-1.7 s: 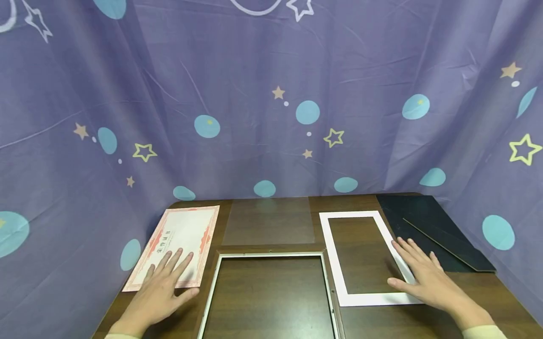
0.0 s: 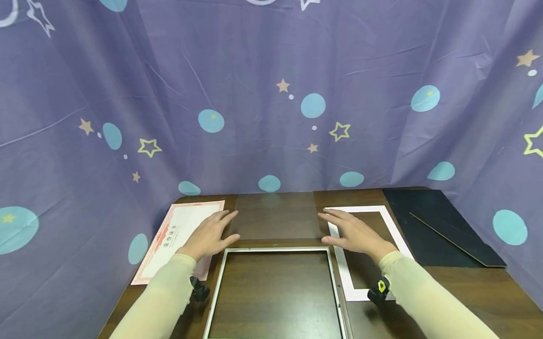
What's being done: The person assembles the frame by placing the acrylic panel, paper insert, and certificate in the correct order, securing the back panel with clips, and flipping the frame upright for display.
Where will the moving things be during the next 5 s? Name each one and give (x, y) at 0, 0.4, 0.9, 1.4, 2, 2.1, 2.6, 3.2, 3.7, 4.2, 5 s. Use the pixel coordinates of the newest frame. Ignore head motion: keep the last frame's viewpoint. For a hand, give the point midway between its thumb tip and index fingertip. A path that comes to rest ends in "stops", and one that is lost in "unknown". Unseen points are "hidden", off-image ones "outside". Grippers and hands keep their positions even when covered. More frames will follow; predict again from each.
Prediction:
clear acrylic panel: (274, 217) (274, 217) (274, 217) (274, 217) (274, 217) (274, 217) (275, 217) (275, 216) (274, 217) (274, 217) (274, 205)
right hand: (315, 228) (305, 223) (302, 226) (301, 231) (302, 234) (302, 235) (303, 235) (303, 234) (304, 234) (304, 234) (304, 222)

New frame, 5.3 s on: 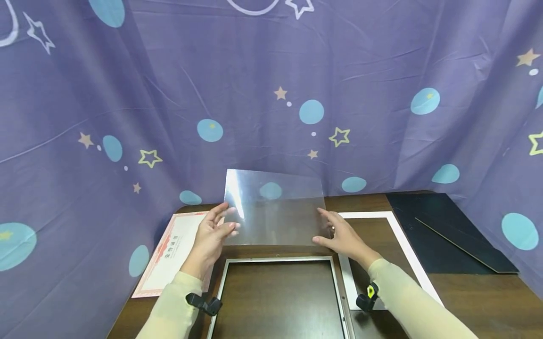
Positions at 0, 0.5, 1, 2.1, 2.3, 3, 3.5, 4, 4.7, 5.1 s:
clear acrylic panel: (275, 210) (275, 235) (276, 264) (277, 241) (278, 236) (275, 242) (275, 259) stops
brown wooden picture frame: (279, 299) (279, 299) (279, 299) (279, 272) (278, 267) (278, 261) stops
left hand: (225, 214) (220, 246) (221, 285) (230, 263) (232, 256) (226, 264) (219, 276) (220, 272) (218, 270) (222, 275)
right hand: (309, 224) (321, 254) (325, 286) (318, 252) (317, 248) (320, 249) (320, 270) stops

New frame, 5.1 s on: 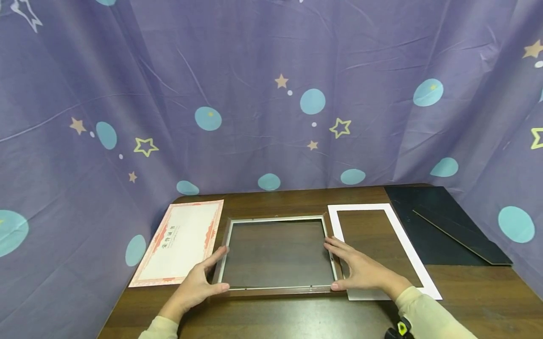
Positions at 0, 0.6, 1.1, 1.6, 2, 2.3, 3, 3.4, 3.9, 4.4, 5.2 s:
left hand: (221, 266) (219, 263) (213, 261) (212, 262) (216, 267) (221, 265) (226, 264) (228, 266) (228, 268) (233, 227) (235, 222)

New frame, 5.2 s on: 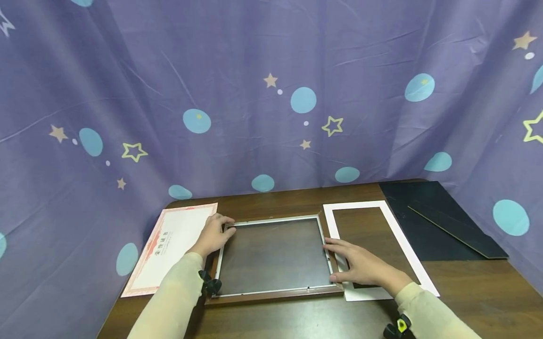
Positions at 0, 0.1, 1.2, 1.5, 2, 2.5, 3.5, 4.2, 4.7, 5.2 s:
white paper mat insert: (372, 247) (372, 247) (372, 247) (372, 247) (372, 247) (372, 247) (371, 246) (355, 235) (330, 233) (310, 225)
left hand: (229, 226) (231, 228) (238, 272) (238, 273) (238, 271) (258, 273) (307, 278) (305, 261) (289, 250) (267, 235)
right hand: (320, 261) (320, 262) (317, 267) (317, 268) (318, 266) (349, 271) (366, 293) (339, 271) (303, 264) (294, 262)

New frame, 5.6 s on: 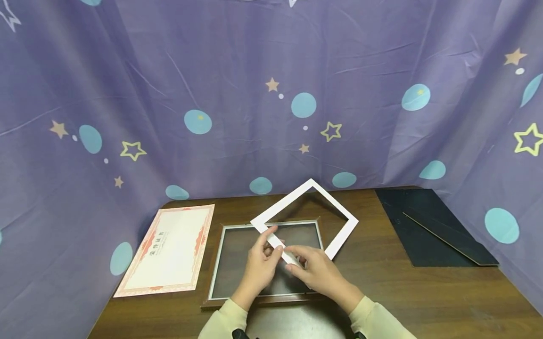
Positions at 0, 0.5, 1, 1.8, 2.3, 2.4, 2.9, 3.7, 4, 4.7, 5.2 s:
white paper mat insert: (306, 223) (298, 227) (288, 227) (258, 246) (258, 248) (258, 248) (260, 253) (263, 257) (264, 257) (270, 257) (270, 257)
left hand: (271, 235) (256, 230) (228, 221) (199, 237) (199, 240) (200, 240) (202, 243) (207, 245) (209, 247) (215, 249) (216, 251)
right hand: (278, 259) (297, 244) (332, 225) (307, 249) (306, 253) (306, 252) (304, 263) (305, 269) stops

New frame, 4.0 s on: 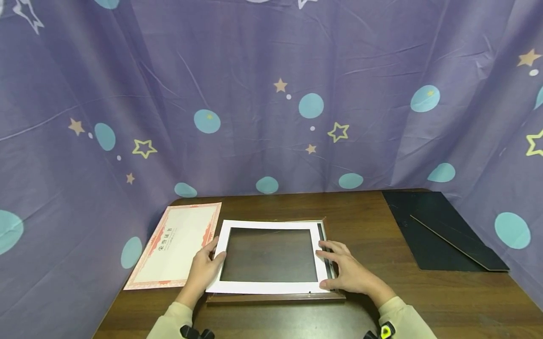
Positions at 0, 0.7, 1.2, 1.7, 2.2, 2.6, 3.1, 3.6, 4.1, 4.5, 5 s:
clear acrylic panel: (276, 257) (276, 257) (276, 257) (276, 257) (278, 255) (280, 254) (299, 255) (302, 255) stops
brown wooden picture frame: (276, 258) (276, 258) (276, 258) (276, 258) (278, 257) (280, 256) (299, 257) (302, 257) stops
white paper mat insert: (270, 255) (275, 256) (275, 256) (276, 257) (278, 255) (280, 254) (299, 255) (302, 255) stops
left hand: (216, 244) (222, 246) (223, 248) (225, 250) (226, 263) (229, 273) unknown

